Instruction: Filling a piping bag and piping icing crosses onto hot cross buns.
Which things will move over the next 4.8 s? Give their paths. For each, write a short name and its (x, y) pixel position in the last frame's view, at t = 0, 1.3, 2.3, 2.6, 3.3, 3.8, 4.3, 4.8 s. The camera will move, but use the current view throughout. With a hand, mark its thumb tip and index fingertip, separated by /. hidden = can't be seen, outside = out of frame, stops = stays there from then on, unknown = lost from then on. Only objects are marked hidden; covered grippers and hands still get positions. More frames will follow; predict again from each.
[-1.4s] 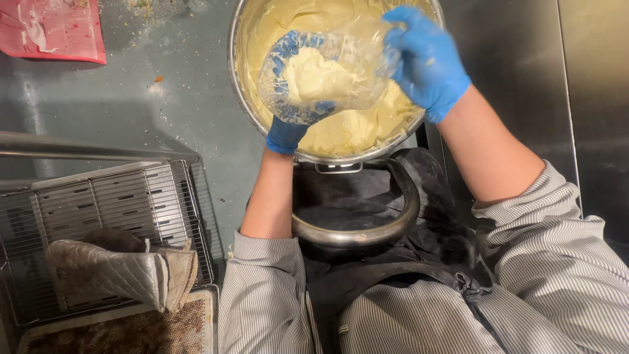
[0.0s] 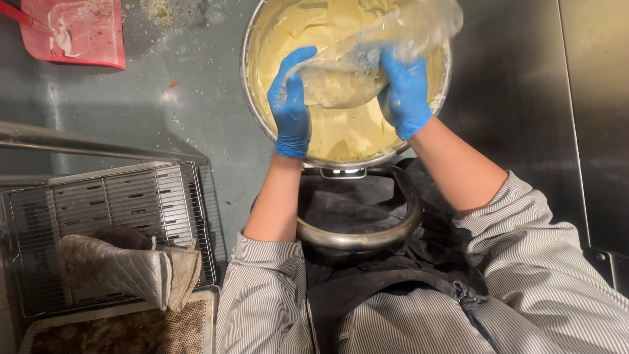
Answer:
clear piping bag of cream: (354, 67) (369, 89) (408, 77) (437, 62) (408, 67) (402, 73) (403, 78) (343, 110)
left hand: (297, 70)/(311, 54) (385, 105)/(359, 47) (311, 83)/(267, 48) (310, 84)/(270, 49) (315, 77)/(273, 48) (314, 75)/(276, 51) (300, 75)/(256, 60) (297, 80)/(256, 64)
right hand: (382, 56)/(381, 34) (348, 125)/(339, 103) (459, 14)/(447, 38) (486, 10)/(477, 28) (465, 57)/(460, 74) (480, 80)/(475, 98) (398, 37)/(397, 58) (340, 60)/(341, 75)

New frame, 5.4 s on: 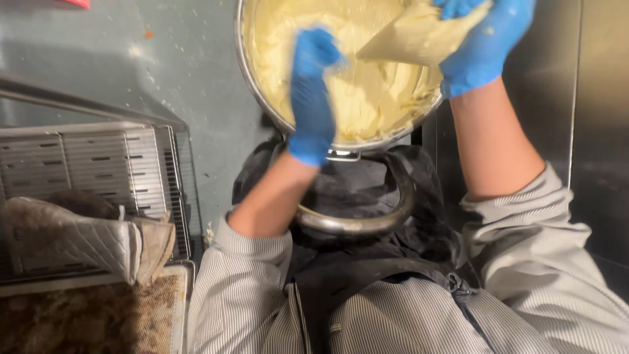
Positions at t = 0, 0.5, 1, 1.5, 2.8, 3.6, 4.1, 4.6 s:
clear piping bag of cream: (421, 37) (444, 70) (380, 50) (443, 54) hidden hidden hidden hidden
left hand: (319, 51)/(326, 44) (353, 55)/(400, 24) (399, 45)/(359, 9) (525, 107)/outside unknown
right hand: outside (567, 45)/(516, 18) (454, 42)/(418, 22) (401, 60)/(405, 29) unknown

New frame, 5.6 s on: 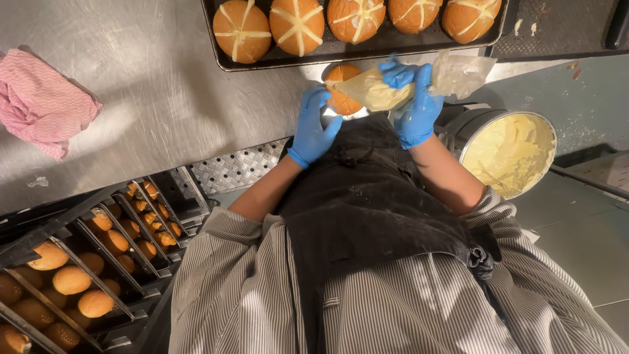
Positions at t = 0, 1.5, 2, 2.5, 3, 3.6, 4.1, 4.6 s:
clear piping bag of cream: (385, 88) (447, 71) (381, 107) (392, 107) (385, 107) (408, 102) (438, 71) (400, 95)
round golden bun: (343, 88) (353, 98) (351, 96) (354, 99) (351, 101) (356, 101) (343, 105) (339, 90)
left hand: (341, 119)/(331, 96) (340, 130)/(340, 96) (340, 130)/(336, 101) (332, 109)/(339, 81) (332, 132)/(340, 110) (334, 108)/(352, 88) (329, 125)/(331, 110) (328, 114)/(331, 104)
right hand: (427, 67)/(401, 81) (532, 54)/(499, 62) (417, 96)/(399, 110) (428, 92)/(413, 99) (428, 94)/(406, 104) (463, 82)/(439, 83) (501, 54)/(480, 56) (461, 65)/(431, 81)

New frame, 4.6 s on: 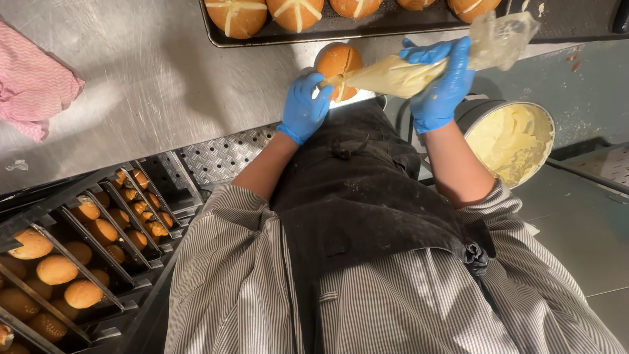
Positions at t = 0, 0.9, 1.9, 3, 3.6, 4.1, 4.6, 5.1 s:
clear piping bag of cream: (405, 75) (391, 72) (368, 80) (428, 52) (357, 73) (424, 62) (520, 64) outside
round golden bun: (339, 72) (343, 72) (333, 81) (332, 74) (331, 74) (336, 74) (348, 70) outside
left hand: (327, 98)/(331, 86) (316, 80)/(331, 55) (319, 103)/(315, 86) (321, 101)/(320, 81) (312, 116)/(312, 91) (319, 101)/(311, 82) (343, 93)/(338, 78) (448, 3)/outside
right hand: (471, 42)/(438, 59) (438, 42)/(419, 58) (409, 58)/(390, 69) (502, 16)/(480, 29) (396, 42)/(380, 55) (508, 18)/(471, 32) (585, 53)/(546, 33) outside

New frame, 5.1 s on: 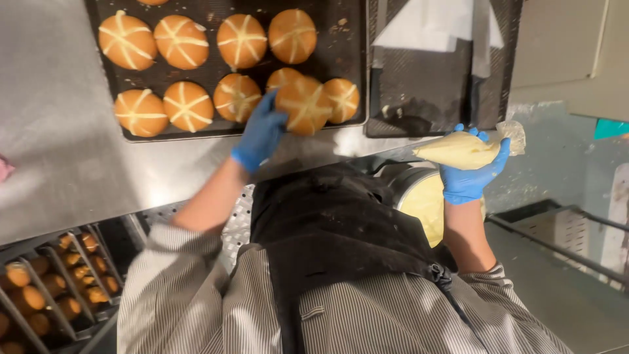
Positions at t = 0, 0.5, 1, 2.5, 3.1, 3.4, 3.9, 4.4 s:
clear piping bag of cream: (462, 150) (495, 142) (470, 144) (393, 171) (314, 149) (281, 153) (276, 151) (283, 151)
round golden bun: (303, 105) (342, 52) (343, 50) hidden hidden hidden hidden hidden
round golden bun: hidden outside outside (270, 150) (267, 152) (266, 152) (267, 150) (272, 152)
left hand: (284, 118)/(287, 87) (336, 34)/(335, 26) outside (271, 182)/(264, 157) (275, 185)/(263, 161) (273, 190)/(259, 166) (265, 190)/(256, 174) (255, 178)/(257, 155)
right hand: (510, 142)/(481, 138) (548, 131)/(521, 131) (515, 136)/(489, 132) (434, 162)/(413, 162) (349, 127)/(327, 130) (297, 129)/(287, 134) (293, 126)/(285, 137) (302, 126)/(297, 139)

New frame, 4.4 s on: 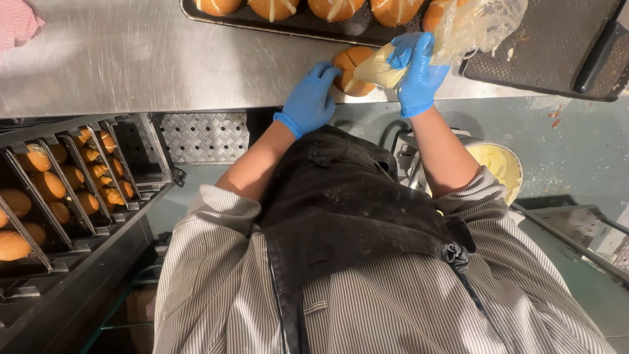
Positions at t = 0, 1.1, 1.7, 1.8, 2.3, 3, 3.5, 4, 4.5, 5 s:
clear piping bag of cream: (385, 67) (388, 68) (445, 60) (426, 74) (377, 80) (396, 78) (386, 78) (391, 77) (379, 80) (387, 81)
left hand: (329, 99)/(339, 70) (321, 97)/(332, 65) (334, 114)/(341, 79) (339, 117)/(342, 78) (334, 124)/(339, 95) (334, 98)/(347, 74) (329, 99)/(341, 68) (334, 107)/(345, 77) (326, 111)/(334, 83) (326, 100)/(342, 80)
right hand: (425, 37)/(407, 55) (430, 38)/(411, 48) (517, 40)/(495, 46) (499, 44)/(476, 56) (419, 54)/(401, 67) (438, 56)/(418, 69) (429, 54)/(411, 67) (431, 60)/(408, 70) (423, 57)/(405, 71) (430, 63)/(408, 74)

